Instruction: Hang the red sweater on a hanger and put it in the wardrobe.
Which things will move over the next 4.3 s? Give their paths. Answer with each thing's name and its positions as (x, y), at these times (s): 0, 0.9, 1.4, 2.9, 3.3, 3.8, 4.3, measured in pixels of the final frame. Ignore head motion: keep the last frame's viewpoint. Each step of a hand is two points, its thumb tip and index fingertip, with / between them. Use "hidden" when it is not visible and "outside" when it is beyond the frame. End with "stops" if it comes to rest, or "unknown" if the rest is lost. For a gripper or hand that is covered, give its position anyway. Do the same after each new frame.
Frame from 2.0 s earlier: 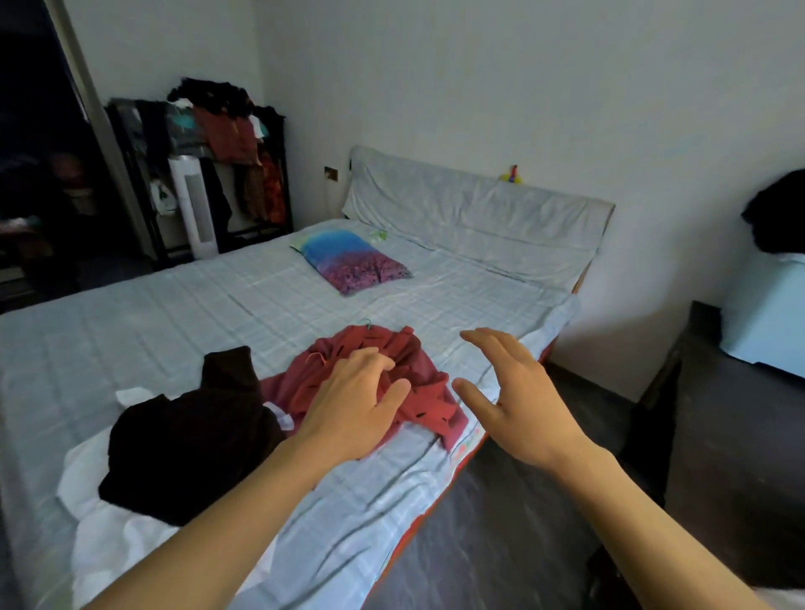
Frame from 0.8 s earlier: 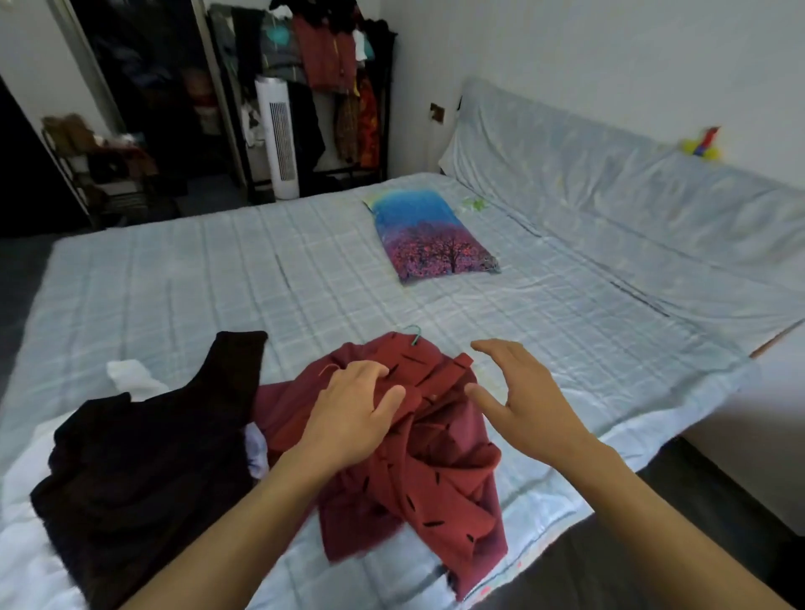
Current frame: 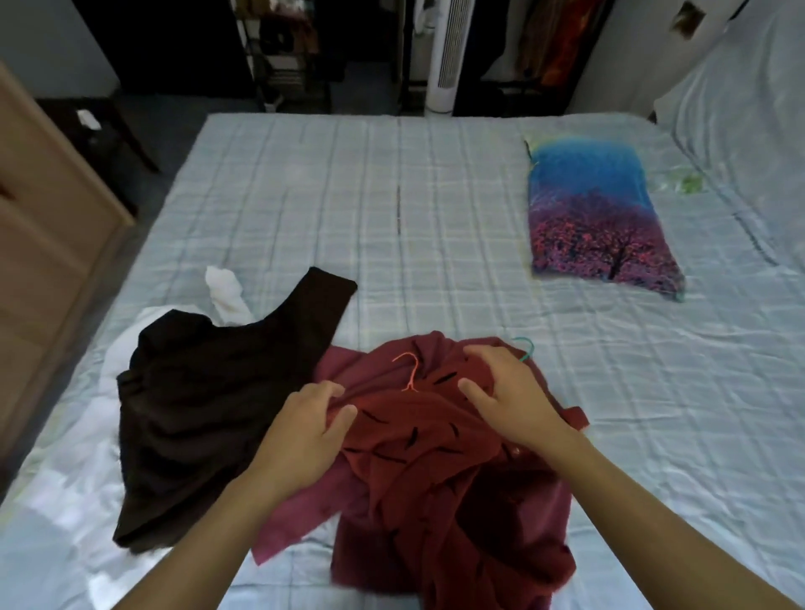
red sweater with black dashes on orange hanger: (434, 484) (414, 464) (415, 471) outside hidden hidden hidden
left hand: (351, 407)/(344, 393) (369, 395)/(366, 380) (359, 400)/(364, 394) (183, 355)/(175, 330) unknown
right hand: (461, 382)/(465, 348) (443, 409)/(454, 390) (453, 408)/(452, 402) (598, 277)/(628, 273) outside unknown

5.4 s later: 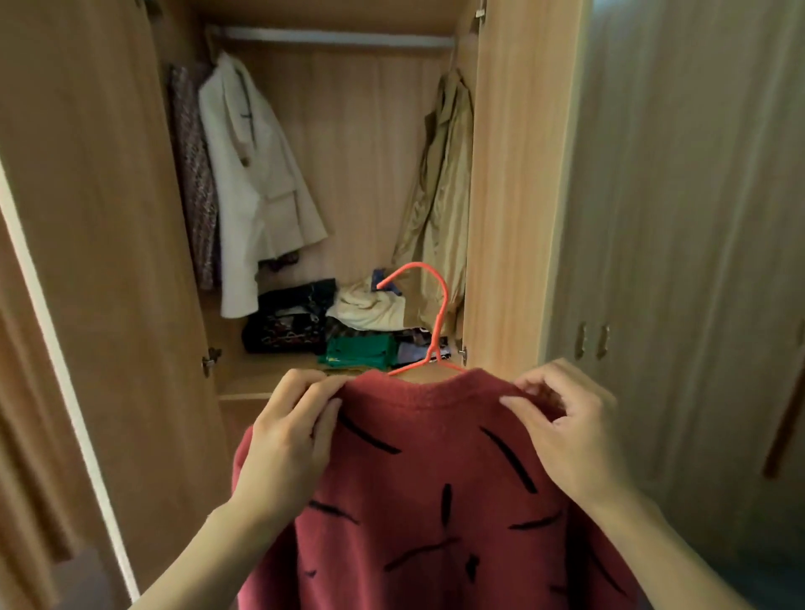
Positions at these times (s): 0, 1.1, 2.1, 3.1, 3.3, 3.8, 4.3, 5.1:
red sweater with black dashes on orange hanger: (421, 516) (378, 274) (348, 197) (384, 143) (387, 133) (403, 141) (420, 150) (414, 162)
left hand: (333, 395)/(342, 377) (332, 211)/(333, 207) (316, 141)/(317, 138) (351, 92)/(353, 87) (355, 79)/(358, 74) (377, 92)/(381, 86) (393, 104)/(390, 89) (387, 114)/(385, 101)
right hand: (501, 397)/(517, 397) (420, 225)/(425, 222) (385, 144)/(384, 142) (411, 89)/(411, 86) (413, 77)/(414, 76) (425, 86)/(427, 84) (426, 75)/(426, 71) (422, 89)/(420, 82)

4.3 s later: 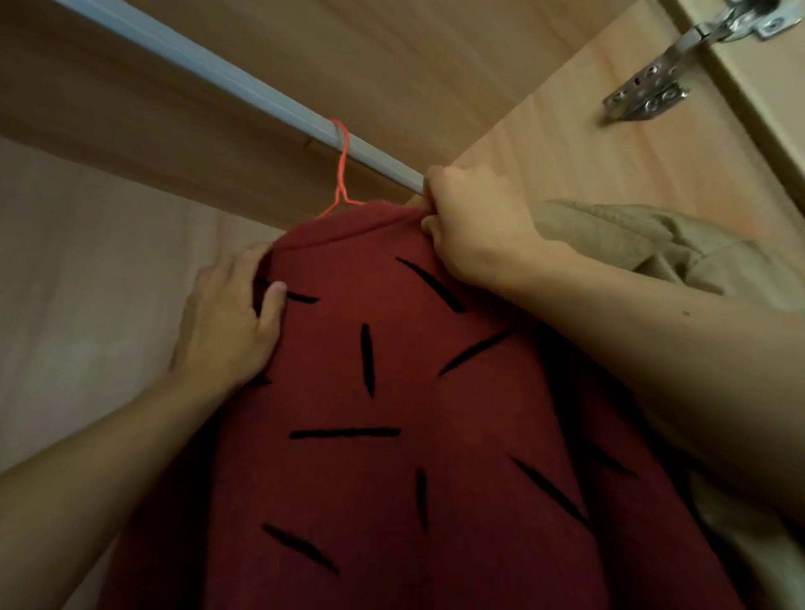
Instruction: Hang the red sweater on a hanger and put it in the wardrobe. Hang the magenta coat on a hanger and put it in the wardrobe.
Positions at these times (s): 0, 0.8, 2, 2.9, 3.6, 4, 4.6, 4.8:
red sweater with black dashes on orange hanger: (384, 434) (382, 491) (493, 493) outside outside outside hidden hidden
left hand: (276, 285)/(271, 246) (257, 307)/(247, 274) (407, 386)/(381, 350) (362, 603)/(339, 527) outside unknown
right hand: (432, 207)/(430, 199) (477, 213)/(452, 200) (480, 340)/(512, 257) outside/(531, 482) outside/(661, 586) unknown

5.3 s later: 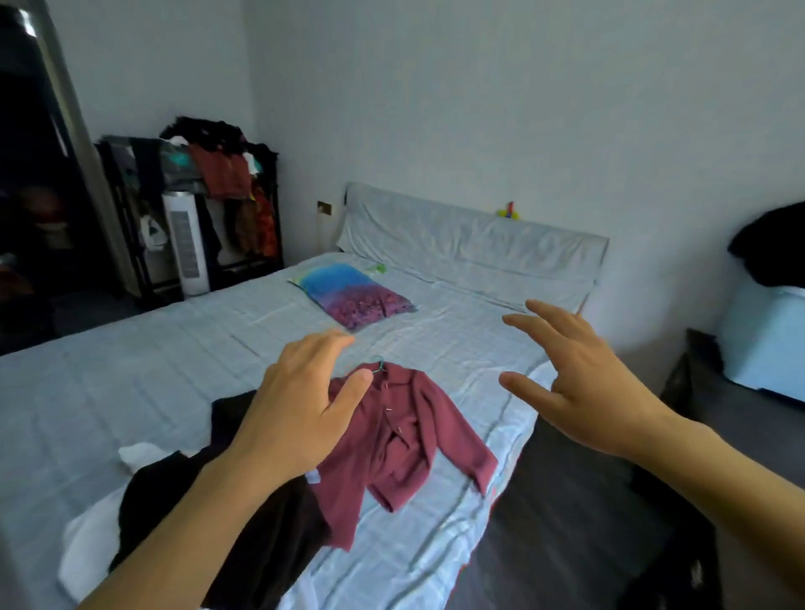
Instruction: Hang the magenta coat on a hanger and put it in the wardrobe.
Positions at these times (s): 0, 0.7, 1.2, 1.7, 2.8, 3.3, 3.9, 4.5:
magenta coat on teal hanger: (390, 434) (390, 434) (390, 434) (390, 434) (387, 419) (391, 407) (396, 331) (461, 262)
left hand: (367, 367)/(354, 335) (444, 337)/(431, 330) (443, 318)/(432, 315) (386, 320)/(376, 320) (361, 373)/(354, 367) (360, 364)/(359, 358) (361, 303)/(360, 290) (408, 249)/(404, 239)
right hand: (499, 375)/(502, 312) (501, 330)/(502, 301) (496, 313)/(494, 294) (436, 310)/(434, 298) (399, 374)/(397, 366) (402, 362)/(396, 358) (409, 303)/(405, 291) (444, 242)/(444, 228)

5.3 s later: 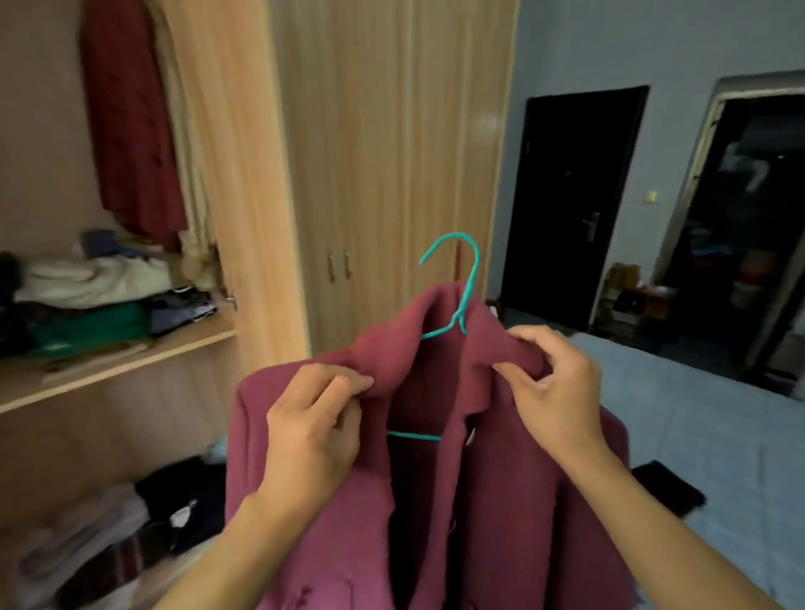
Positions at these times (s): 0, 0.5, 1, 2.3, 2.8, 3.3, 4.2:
magenta coat on teal hanger: (434, 503) (269, 445) (237, 429) (80, 370) (91, 374) (75, 377) (52, 372)
left hand: (341, 397)/(363, 383) (155, 350)/(156, 306) (155, 332)/(160, 302) outside (79, 261)/(86, 286) (61, 295)/(54, 291) outside
right hand: (490, 367)/(502, 336) (296, 338)/(297, 313) (256, 318)/(258, 295) (78, 255)/(75, 240) (78, 276)/(76, 262) (62, 299)/(42, 278) (77, 266)/(71, 256)

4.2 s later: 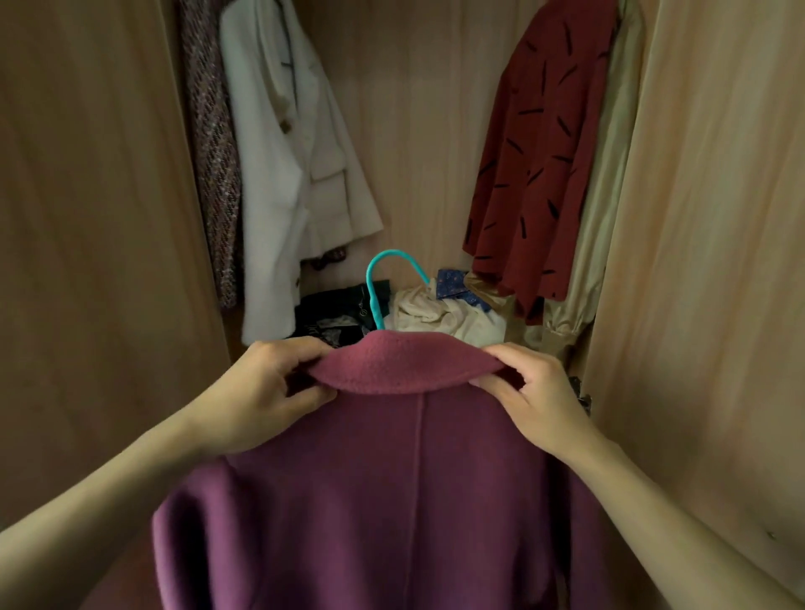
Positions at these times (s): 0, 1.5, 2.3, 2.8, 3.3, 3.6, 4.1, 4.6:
magenta coat on teal hanger: (396, 497) (418, 400) (441, 267) (370, 201) (354, 171) (340, 141) (291, 91) (260, 84)
left hand: (335, 389)/(347, 373) (356, 300)/(361, 280) (408, 209)/(406, 194) (332, 132)/(330, 115) (314, 99)/(317, 79) (306, 62)/(310, 40) outside outside
right hand: (469, 376)/(464, 357) (487, 300)/(489, 280) (490, 208)/(492, 199) (419, 135)/(422, 121) (391, 109)/(394, 97) (372, 78)/(378, 62) (326, 25)/(326, 12) (304, 17)/(302, 7)

